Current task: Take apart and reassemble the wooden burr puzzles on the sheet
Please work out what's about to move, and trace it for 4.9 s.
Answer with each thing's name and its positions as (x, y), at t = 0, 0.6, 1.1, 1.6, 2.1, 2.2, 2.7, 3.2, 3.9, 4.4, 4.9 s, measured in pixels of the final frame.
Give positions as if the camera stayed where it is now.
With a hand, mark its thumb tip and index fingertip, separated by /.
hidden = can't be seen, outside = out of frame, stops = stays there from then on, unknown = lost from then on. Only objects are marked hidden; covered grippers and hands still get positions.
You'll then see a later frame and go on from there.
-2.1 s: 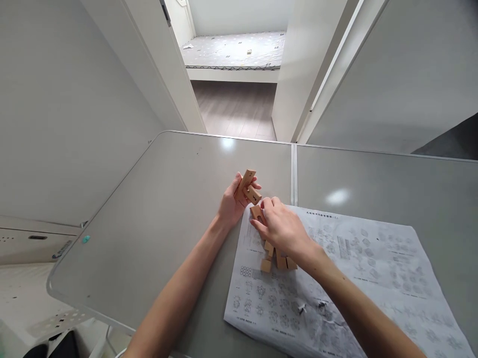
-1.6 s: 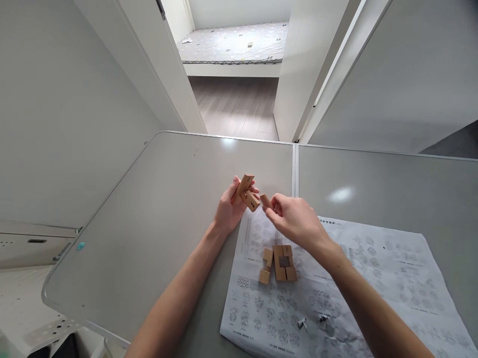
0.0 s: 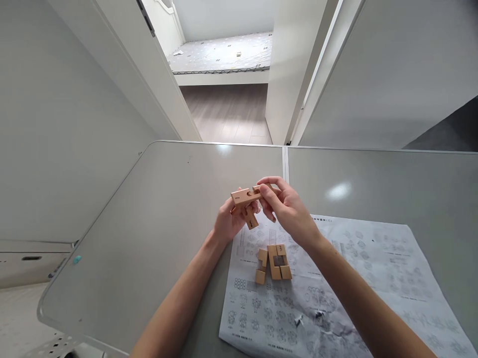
crossed pair of reddish wooden puzzle slats: (249, 215) (248, 213) (244, 213) (241, 212) (238, 213) (237, 213) (293, 201) (383, 210) (393, 213) (399, 212) (399, 212)
reddish wooden slat with a notched slot: (247, 195) (246, 197) (241, 202) (237, 207) (232, 212) (232, 212) (293, 201) (374, 209) (378, 212) (389, 210) (389, 210)
left hand: (242, 190)/(252, 201) (243, 192)/(250, 199) (240, 188)/(245, 200) (239, 188)/(243, 201) (236, 186)/(241, 199) (237, 186)/(241, 199) (234, 187)/(234, 192) stops
right hand: (259, 184)/(258, 189) (256, 188)/(255, 195) (250, 197)/(251, 201) (244, 202)/(248, 205) (243, 208)/(253, 215) (243, 208)/(253, 215) (295, 193)/(295, 195) (371, 198)/(374, 207) (376, 197)/(393, 202) (392, 187)/(403, 197) (311, 247)/(308, 231)

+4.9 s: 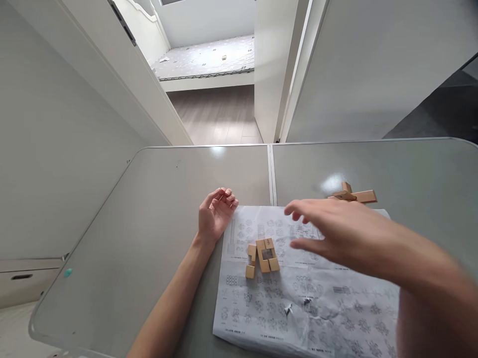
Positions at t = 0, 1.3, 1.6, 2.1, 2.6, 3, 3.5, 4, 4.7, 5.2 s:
pale notched wooden puzzle block: (251, 262) hidden hidden (254, 223) (249, 219) (248, 219) (259, 202) (261, 202) (264, 201) (270, 186)
pale notched wooden puzzle block: (262, 256) hidden hidden (262, 224) (257, 222) (255, 222) (251, 217) (249, 215) (247, 210) (247, 210)
pale notched wooden puzzle block: (272, 255) hidden hidden (268, 226) hidden hidden hidden hidden (254, 214) (257, 210)
left hand: (221, 190)/(221, 193) (221, 190)/(222, 193) (222, 190)/(222, 193) (240, 197)/(243, 200) (254, 201)/(267, 210) (252, 200)/(265, 211) (251, 198)/(265, 206) (255, 203)/(265, 209) (253, 200)/(258, 212) (251, 200)/(259, 209)
right hand: (292, 239)/(289, 224) (261, 261)/(250, 258) (266, 243)/(256, 245) (270, 226)/(258, 224) (263, 224)/(253, 222) (262, 224)/(253, 224) (267, 215)/(254, 195) (275, 214)/(254, 197) (277, 213)/(260, 199) (270, 207)/(268, 175)

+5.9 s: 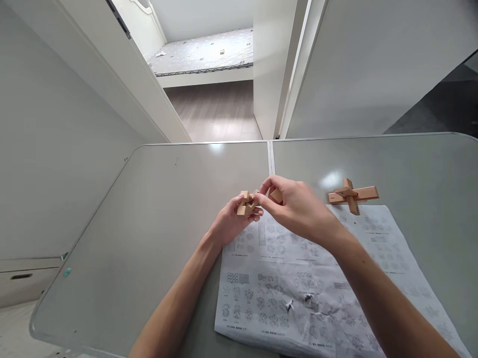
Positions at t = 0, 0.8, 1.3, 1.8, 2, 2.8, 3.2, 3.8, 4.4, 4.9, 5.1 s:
pale notched wooden puzzle block: (243, 204) (243, 206) (244, 204) (242, 207) (244, 207) (248, 192) (247, 192) (247, 193) (247, 193) (246, 200) (246, 201)
pale notched wooden puzzle block: (253, 204) (256, 205) (257, 197) (254, 195) (253, 193) (245, 198) (244, 198) (245, 200) (243, 197) stops
left hand: (248, 194)/(253, 204) (247, 195)/(257, 203) (244, 192)/(258, 197) (247, 197)/(251, 201) (249, 205)/(253, 204) (254, 206)/(261, 202) (253, 205)/(260, 202) (256, 207)/(262, 207) (247, 198)/(262, 204) (239, 191)/(256, 190) (238, 191)/(256, 194)
right hand: (256, 197)/(262, 202) (259, 204)/(259, 202) (260, 193)/(268, 195) (249, 186)/(265, 195) (251, 185)/(265, 194) (253, 194)/(256, 199) (252, 193)/(254, 199) (253, 194)/(255, 200) (251, 193)/(255, 199) stops

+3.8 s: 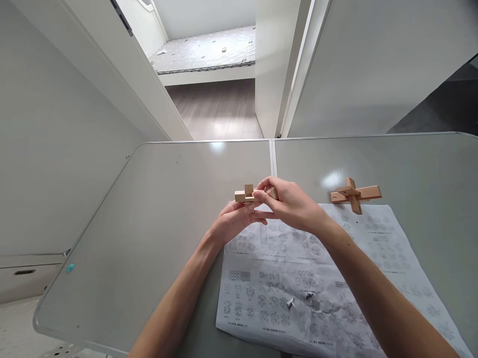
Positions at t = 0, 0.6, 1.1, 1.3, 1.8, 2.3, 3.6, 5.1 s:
pale notched wooden puzzle block: (249, 191) (249, 191) (247, 199) (248, 199) (245, 203) (245, 205) (244, 212) (245, 211)
left hand: (258, 205)/(264, 205) (250, 195)/(264, 203) (241, 189)/(258, 189) (240, 189)/(258, 192) (239, 187)/(253, 197) (241, 188)/(247, 203) (243, 190)/(248, 201) (244, 191)/(248, 200)
right hand: (254, 192)/(256, 198) (253, 191)/(257, 198) (251, 193)/(259, 202) stops

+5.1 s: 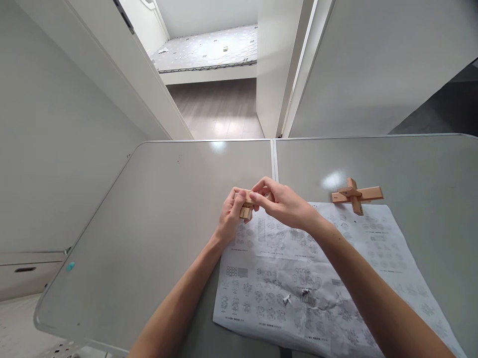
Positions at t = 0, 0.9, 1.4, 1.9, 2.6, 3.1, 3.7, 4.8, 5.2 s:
pale notched wooden puzzle block: hidden (267, 197) (266, 196) (264, 197) (262, 197) (261, 197) (259, 197) (261, 187) (262, 190)
pale notched wooden puzzle block: (246, 210) (244, 212) (244, 210) (247, 204) (242, 212) (243, 213) (240, 212) (240, 186) (240, 186)
pale notched wooden puzzle block: (248, 199) (246, 202) (246, 200) (249, 199) (243, 204) (244, 203) (242, 202) (240, 186) (239, 186)
left hand: (244, 190)/(249, 200) (245, 191)/(244, 203) (242, 189)/(244, 202) (239, 187)/(251, 195) (242, 191)/(244, 202) (241, 191)/(248, 199) (239, 190)/(245, 200) (245, 192)/(244, 183) (245, 192)/(243, 182)
right hand: (249, 193)/(253, 199) (247, 197)/(253, 201) (247, 194)/(253, 201) (250, 189)/(255, 199) (244, 194)/(252, 201) (244, 194)/(254, 201) (241, 193)/(253, 200) (261, 177)/(264, 174) (258, 181)/(257, 179)

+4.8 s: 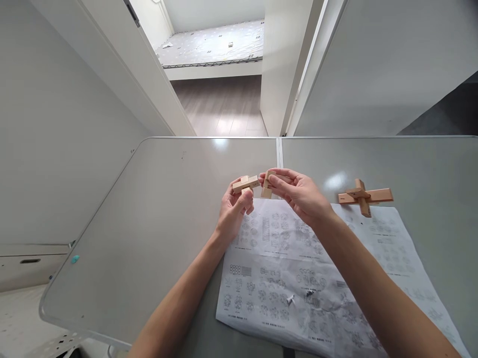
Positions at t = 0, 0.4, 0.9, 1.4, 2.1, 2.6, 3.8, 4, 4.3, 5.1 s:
pale notched wooden puzzle block: (267, 185) (268, 189) (258, 190) (259, 188) (260, 190) (258, 195) (256, 193) (256, 195) (255, 196) (258, 198)
pale notched wooden puzzle block: (246, 184) (246, 184) (243, 183) (240, 182) (247, 187) (251, 189) (252, 190) (253, 191) (253, 192) (258, 195)
pale notched wooden puzzle block: (246, 184) (245, 184) (242, 184) (240, 183) (245, 186) (251, 188) (253, 189) (256, 191) (254, 193) (255, 197)
left hand: (251, 190)/(249, 181) (251, 190)/(249, 180) (248, 187)/(247, 180) (243, 184)/(247, 182) (264, 197)/(245, 179) (268, 201)/(248, 182) (264, 200)/(259, 186) (264, 202)/(263, 188) (264, 202)/(264, 193) (274, 207)/(261, 185)
right hand: (268, 175)/(270, 172) (264, 179)/(263, 177) (262, 186)/(274, 187) (260, 185)/(257, 180) (259, 185)/(259, 180) (256, 188)/(263, 188) (259, 187)/(267, 195) (260, 187)/(278, 202) (261, 187)/(278, 204) (258, 185)/(281, 206)

